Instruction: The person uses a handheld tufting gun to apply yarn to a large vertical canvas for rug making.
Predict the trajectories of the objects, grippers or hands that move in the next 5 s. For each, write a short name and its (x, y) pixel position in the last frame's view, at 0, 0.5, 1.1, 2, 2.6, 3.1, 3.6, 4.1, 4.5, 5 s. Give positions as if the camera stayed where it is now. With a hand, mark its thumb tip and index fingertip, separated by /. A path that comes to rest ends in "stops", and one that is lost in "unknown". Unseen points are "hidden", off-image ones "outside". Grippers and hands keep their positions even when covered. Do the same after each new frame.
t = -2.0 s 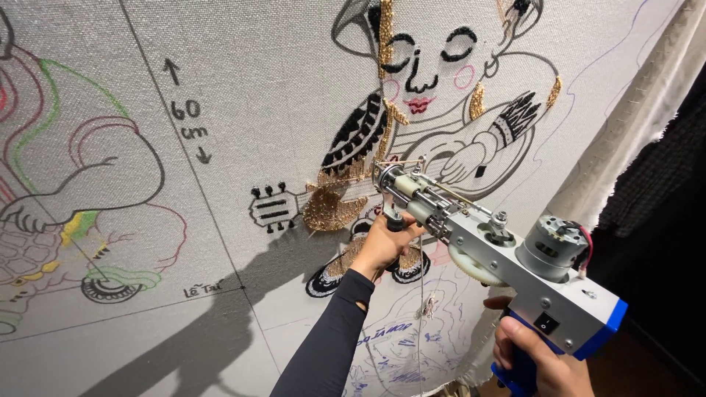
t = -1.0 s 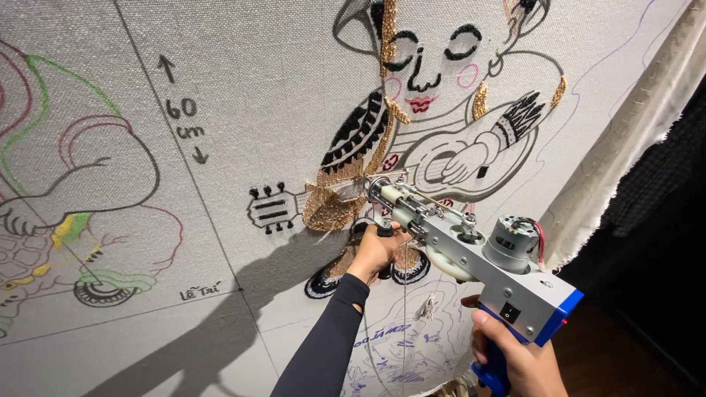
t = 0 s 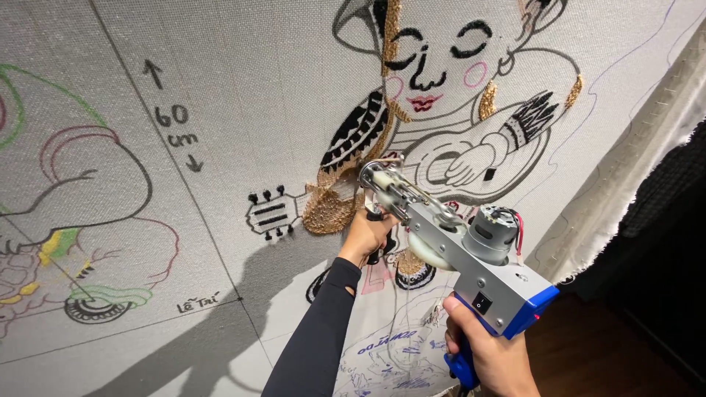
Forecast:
silver and blue tufting gun: (457, 249) (462, 243) (475, 245) (513, 271) (344, 291) (332, 304) (349, 296) (352, 297) (355, 306) (357, 307)
left hand: (399, 216)/(392, 222) (401, 207)/(388, 210) (407, 212)/(399, 214) (423, 245)/(427, 246) (292, 292)/(292, 299) (283, 301)/(283, 299) (293, 292)/(295, 297) (296, 289)/(298, 298) (297, 295)/(296, 304) (297, 296)/(297, 307)
right hand: (448, 303)/(455, 307) (455, 296)/(462, 298) (472, 303)/(468, 301) (542, 340)/(520, 320) (389, 204)/(390, 199) (367, 186)/(369, 179) (361, 189)/(368, 177) (373, 194)/(378, 190) (362, 188)/(366, 183) (364, 195)/(371, 190)

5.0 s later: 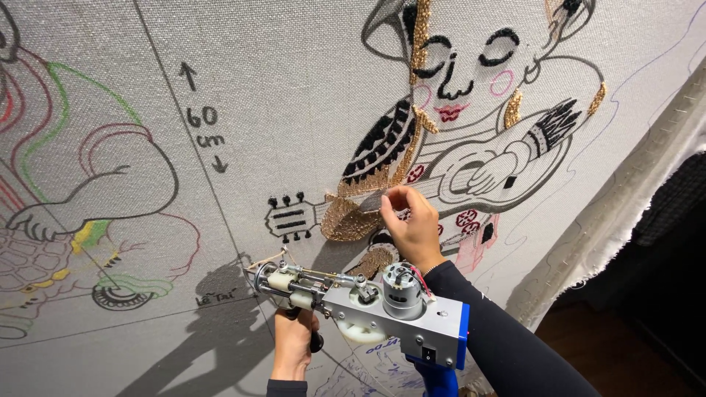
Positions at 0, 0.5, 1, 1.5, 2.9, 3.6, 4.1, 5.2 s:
silver and blue tufting gun: (372, 313) (372, 318) (373, 318) (375, 319) (373, 322) stops
left hand: (311, 301)/(311, 312) (311, 303)/(312, 316) (311, 308)/(313, 319) (312, 310)/(312, 322) (310, 314)/(310, 321) stops
right hand: (385, 200)/(392, 195) (388, 203)/(394, 201) (382, 181)/(389, 177) (399, 177)/(401, 176) (389, 186)/(393, 186) (389, 190)/(388, 182) (382, 201)/(387, 180) (380, 205)/(381, 178)

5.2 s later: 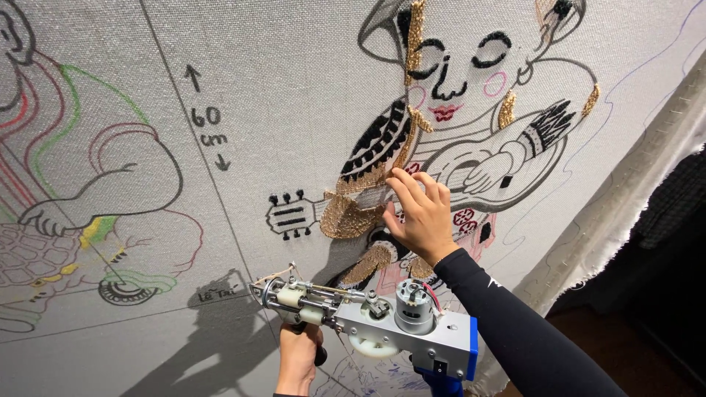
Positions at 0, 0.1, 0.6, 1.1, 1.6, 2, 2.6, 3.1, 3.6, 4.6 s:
silver and blue tufting gun: (381, 325) (381, 325) (380, 325) (387, 325) (384, 326) (384, 325) (383, 324) (388, 321) (461, 274) (530, 262)
left hand: (317, 314)/(317, 323) (318, 314)/(317, 322) (318, 313)/(318, 325) (324, 310)/(323, 321) (322, 312)/(322, 325) (321, 314)/(321, 325) (320, 315)/(320, 325) (323, 312)/(324, 320) (378, 262)/(383, 263) (446, 230)/(444, 228)
right hand: (390, 204)/(391, 177) (390, 206)/(390, 178) (390, 204)/(389, 172) (394, 191)/(398, 174) (382, 167)/(392, 163) (394, 178)/(399, 176) (393, 183)/(397, 182) (403, 217)/(406, 214) (632, 343)/(498, 307) (543, 323)/(532, 313)

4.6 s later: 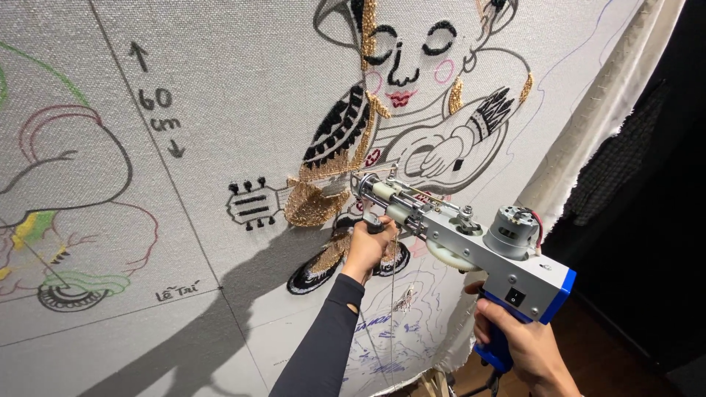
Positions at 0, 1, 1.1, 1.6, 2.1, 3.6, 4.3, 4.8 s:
silver and blue tufting gun: (468, 249) (469, 248) (468, 246) (454, 240) (424, 238) (417, 231) (420, 226) (419, 223)
left hand: (395, 225)/(393, 224) (395, 227)/(394, 223) (394, 227)/(393, 223) (387, 222)/(388, 222) (369, 212)/(369, 219) (362, 204)/(357, 210) (362, 199)/(353, 202) (361, 193)/(354, 200)
right hand: (478, 302)/(471, 295) (479, 301)/(470, 292) (478, 301)/(469, 293) (464, 295)/(458, 288) (423, 294)/(425, 290) (409, 284)/(413, 284) (411, 278)/(418, 279) (411, 275)/(418, 277)

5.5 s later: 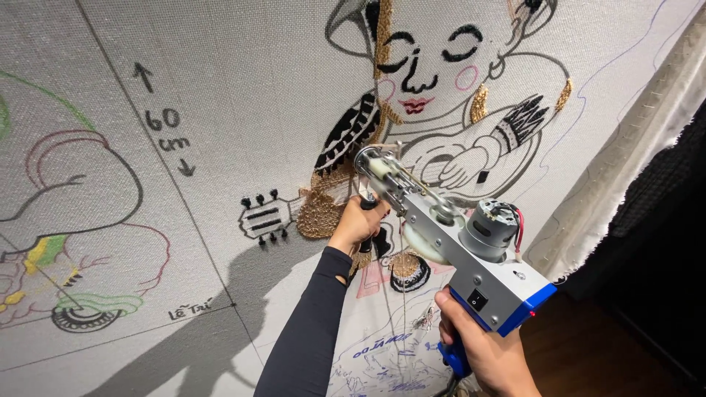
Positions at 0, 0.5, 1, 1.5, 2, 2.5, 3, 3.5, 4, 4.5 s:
silver and blue tufting gun: (451, 239) (450, 239) (497, 262) (523, 270) (492, 270) (489, 271) (493, 276) (486, 270) (459, 260) (445, 257)
left hand: (386, 201)/(380, 208) (386, 202)/(378, 208) (412, 229)/(411, 226) (426, 233)/(426, 229) (415, 244)/(410, 245) (415, 247)/(412, 249) (416, 253)/(413, 251) (413, 247)/(408, 245) (396, 231)/(387, 233) (386, 225)/(374, 225)
right hand: (440, 297)/(447, 297) (440, 299)/(447, 299) (492, 325)/(491, 306) (525, 342)/(515, 318) (494, 338)/(488, 320) (492, 336)/(485, 319) (499, 343)/(491, 325) (490, 338)/(482, 321) (455, 326)/(455, 313) (437, 319)/(436, 308)

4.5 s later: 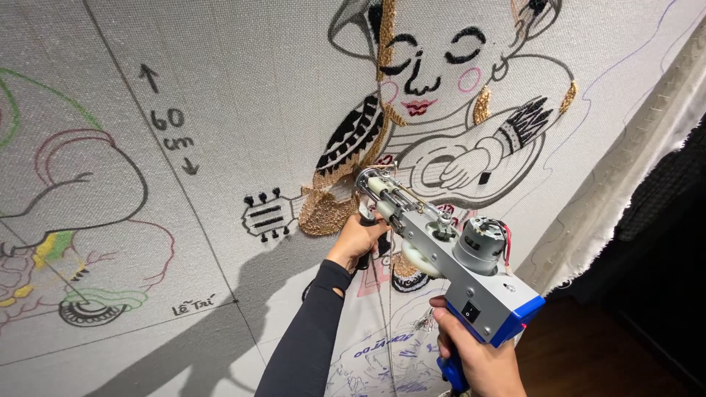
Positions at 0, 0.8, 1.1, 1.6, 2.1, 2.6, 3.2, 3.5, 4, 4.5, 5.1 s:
silver and blue tufting gun: (448, 255) (449, 254) (451, 248) (456, 245) (458, 240) (466, 238) (519, 267) (502, 282) (453, 250) (305, 236) (379, 265)
beige yarn strand: hidden hidden hidden hidden hidden hidden hidden hidden (460, 306) (534, 310) outside
left hand: (390, 223)/(379, 224) (390, 222)/(382, 225) (391, 215)/(382, 217) (396, 209)/(387, 214) (396, 206)/(388, 213) (399, 204)/(384, 207) (431, 232)/(427, 232) (421, 258)/(421, 260) (377, 237)/(378, 243) (281, 244)/(284, 245) (340, 266)/(342, 264)
right hand: (440, 315)/(439, 305) (438, 309)/(443, 306) (439, 305)/(443, 304) (446, 303)/(450, 304) (447, 299)/(451, 300) (455, 297)/(457, 295) (521, 333)/(513, 310) (574, 358)/(519, 319) (478, 344)/(486, 351) unknown

